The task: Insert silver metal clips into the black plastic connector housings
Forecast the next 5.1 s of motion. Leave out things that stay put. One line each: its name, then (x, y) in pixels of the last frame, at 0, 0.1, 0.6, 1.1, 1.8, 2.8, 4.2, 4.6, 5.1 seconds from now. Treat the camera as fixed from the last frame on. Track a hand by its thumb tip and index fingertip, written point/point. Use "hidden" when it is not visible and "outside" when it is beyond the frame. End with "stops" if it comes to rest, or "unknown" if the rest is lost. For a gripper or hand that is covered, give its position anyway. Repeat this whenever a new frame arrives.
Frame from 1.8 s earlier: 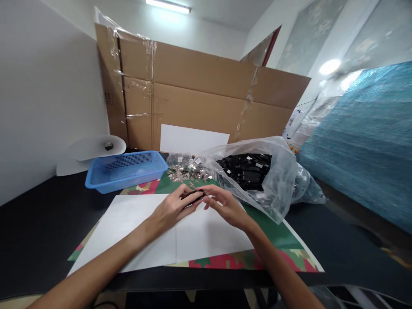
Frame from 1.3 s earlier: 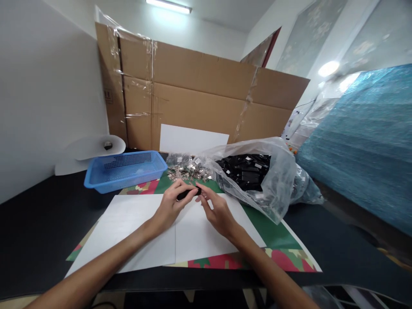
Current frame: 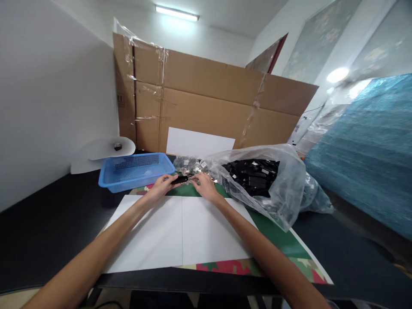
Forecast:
black plastic connector housing: (180, 179) (179, 181) (179, 182) (190, 192) (193, 196) (195, 199) (196, 203) stops
left hand: (178, 175)/(179, 177) (177, 175)/(179, 176) (184, 184)/(181, 180) (192, 198)/(194, 192) (197, 202)/(193, 200) (197, 204)/(197, 199) (199, 208)/(200, 204) stops
right hand: (190, 182)/(192, 177) (188, 184)/(189, 179) (189, 183)/(190, 180) (203, 189)/(202, 190) (205, 192)/(205, 198) (207, 194)/(203, 194) (206, 198)/(206, 201) stops

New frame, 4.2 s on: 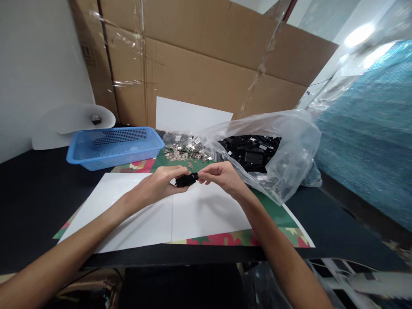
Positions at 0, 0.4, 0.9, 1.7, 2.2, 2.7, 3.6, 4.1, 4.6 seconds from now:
black plastic connector housing: (187, 179) (187, 179) (187, 179) (189, 181) (191, 180) (190, 177) (184, 167) (187, 173) hidden
left hand: (190, 185)/(191, 180) (190, 184)/(190, 180) (189, 184)/(191, 179) (190, 188)/(195, 179) (195, 185)/(191, 183) (194, 182)/(189, 181) (191, 166)/(187, 170) (191, 165)/(187, 177) (189, 168)/(185, 174)
right hand: (198, 174)/(197, 177) (199, 174)/(198, 176) (199, 174)/(197, 176) (197, 175)/(199, 177) (223, 161)/(212, 157) (226, 176)/(222, 183) (199, 173)/(189, 166) (190, 182)/(188, 168) (261, 152)/(251, 136)

